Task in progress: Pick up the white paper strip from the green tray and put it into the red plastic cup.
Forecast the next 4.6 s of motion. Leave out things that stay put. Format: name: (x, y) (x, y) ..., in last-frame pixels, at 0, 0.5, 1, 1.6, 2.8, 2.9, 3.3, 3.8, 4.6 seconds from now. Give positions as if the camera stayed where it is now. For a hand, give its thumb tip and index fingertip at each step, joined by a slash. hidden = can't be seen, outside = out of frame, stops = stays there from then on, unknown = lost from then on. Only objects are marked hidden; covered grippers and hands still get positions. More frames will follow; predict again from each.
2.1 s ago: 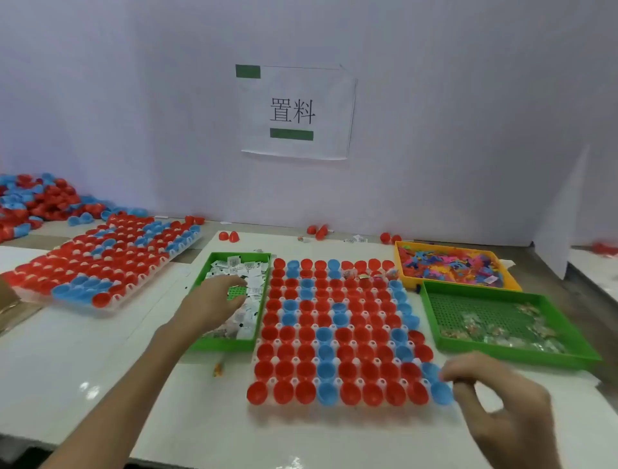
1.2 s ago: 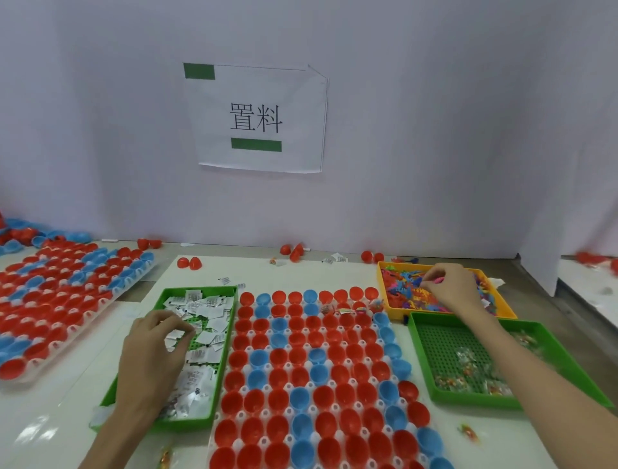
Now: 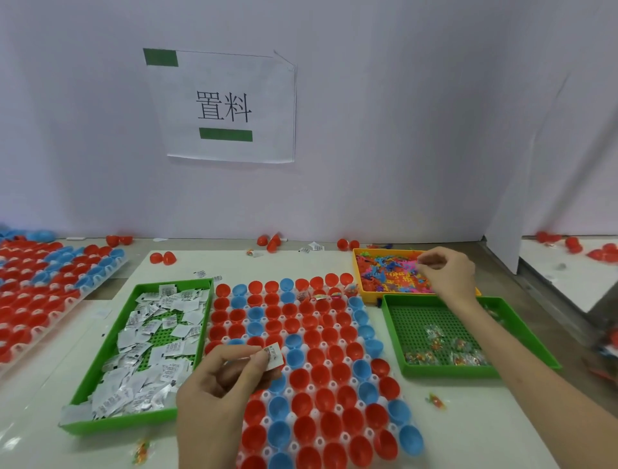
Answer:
white paper strip: (273, 356) (283, 359) (319, 370) (314, 369) (302, 383) (293, 381) (294, 286) hidden hidden
small pink toy: (410, 265) (382, 271) (331, 373) (322, 378) (313, 385) (303, 381) (296, 278) (293, 287) (289, 300)
left hand: (265, 365)/(263, 354) (277, 372)/(277, 362) (340, 387)/(330, 361) (320, 385)/(311, 356) (315, 402)/(303, 375) (304, 399)/(292, 375) (195, 340)/(205, 328) (179, 344)/(180, 335) (178, 349)/(177, 349)
right hand: (416, 267)/(416, 262) (386, 269)/(389, 264) (342, 365)/(336, 364) (420, 355)/(421, 350) (308, 394)/(316, 368) (301, 388)/(306, 361) (296, 278)/(290, 262) (289, 290)/(278, 281) (304, 275)/(294, 268)

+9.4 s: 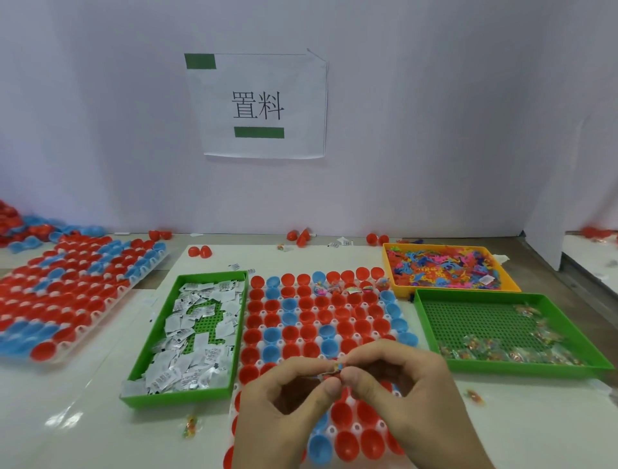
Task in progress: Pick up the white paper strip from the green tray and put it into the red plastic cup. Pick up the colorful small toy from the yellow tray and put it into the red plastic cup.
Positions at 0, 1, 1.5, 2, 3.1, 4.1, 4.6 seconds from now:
white paper strip: hidden hidden hidden hidden hidden (293, 292) (306, 333)
small blue toy: hidden hidden hidden hidden (422, 255) (302, 300) (312, 334)
left hand: (352, 401)/(344, 374) (294, 282)/(302, 288) (305, 279)/(304, 270) (237, 295)/(236, 293) (218, 275)/(219, 277) (297, 289)/(295, 279) (317, 338)/(306, 318)
right hand: (338, 376)/(338, 366) (526, 390)/(531, 398) (525, 384)/(520, 369) (519, 393)/(529, 380) (423, 256)/(422, 256) (300, 302)/(301, 292) (446, 321)/(446, 315)

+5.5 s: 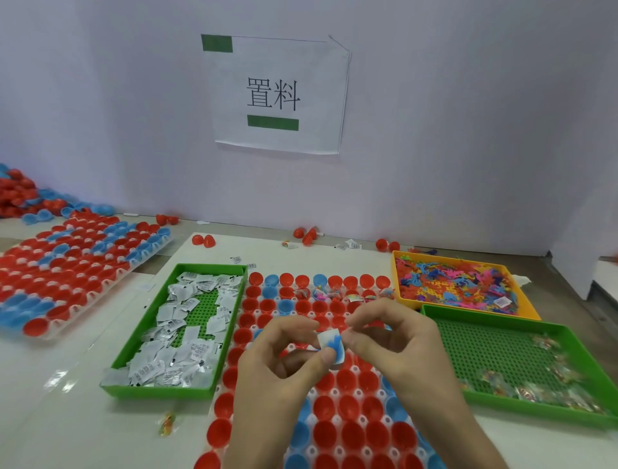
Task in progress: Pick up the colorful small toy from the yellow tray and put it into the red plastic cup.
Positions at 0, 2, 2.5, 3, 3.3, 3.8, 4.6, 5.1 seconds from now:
small blue toy: (334, 344) hidden (289, 289) hidden hidden hidden hidden hidden

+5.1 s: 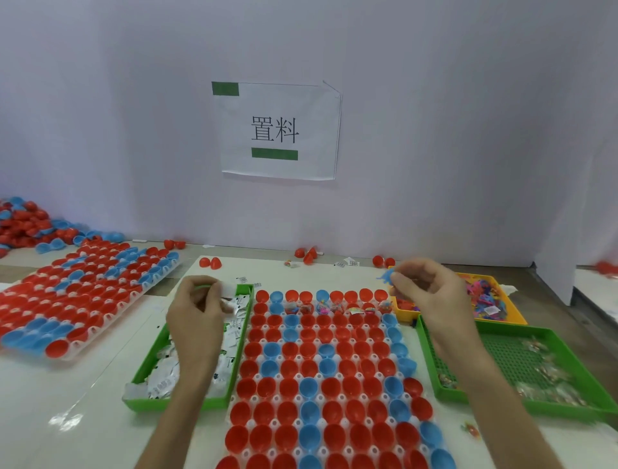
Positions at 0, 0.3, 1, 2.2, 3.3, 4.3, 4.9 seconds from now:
white paper strip: (222, 299) (308, 315) (339, 354) (353, 353) (352, 359) hidden hidden
small blue toy: (388, 277) (342, 320) (346, 356) (355, 357) (353, 363) hidden hidden
small clear packet: hidden hidden hidden (370, 339) (362, 357) hidden hidden
left hand: (218, 285)/(222, 282) (310, 312)/(303, 299) (342, 362)/(347, 344) (343, 355)/(348, 343) (352, 375)/(358, 356) (267, 300)/(273, 303) (265, 302)/(278, 299)
right hand: (393, 275)/(393, 268) (345, 326)/(352, 309) (358, 345)/(362, 337) (379, 346)/(372, 325) (353, 368)/(364, 346) (534, 379)/(526, 365) (531, 381)/(526, 366)

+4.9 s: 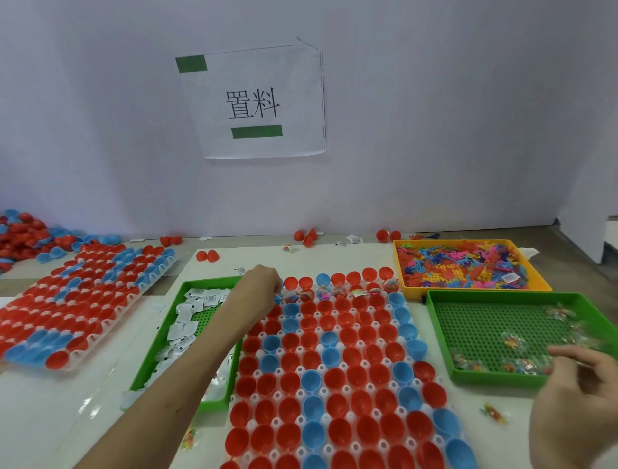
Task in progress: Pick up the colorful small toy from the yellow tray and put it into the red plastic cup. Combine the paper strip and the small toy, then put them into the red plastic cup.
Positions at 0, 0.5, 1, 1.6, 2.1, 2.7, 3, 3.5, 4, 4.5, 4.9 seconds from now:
white paper strip: hidden hidden hidden hidden hidden hidden (200, 279) (270, 338) (300, 387) outside outside
small dark purple toy: hidden hidden hidden hidden hidden (482, 292) (482, 351) (326, 362) (307, 396) outside outside
left hand: (264, 293)/(278, 289) (271, 293)/(280, 282) (226, 298)/(229, 293) (232, 302)/(228, 304) (231, 300)/(232, 298) (214, 295)/(213, 292) (202, 276)/(200, 268) (272, 342)/(271, 316) (300, 398)/(296, 359) outside/(341, 439) outside/(320, 464)
right hand: (559, 359)/(553, 344) (554, 360)/(542, 342) (550, 361)/(537, 347) (422, 275)/(421, 263) (425, 270)/(424, 269) (476, 302)/(493, 287) (475, 364)/(474, 348) (321, 376)/(321, 349) (300, 406)/(310, 392) outside (514, 339)/(527, 327)

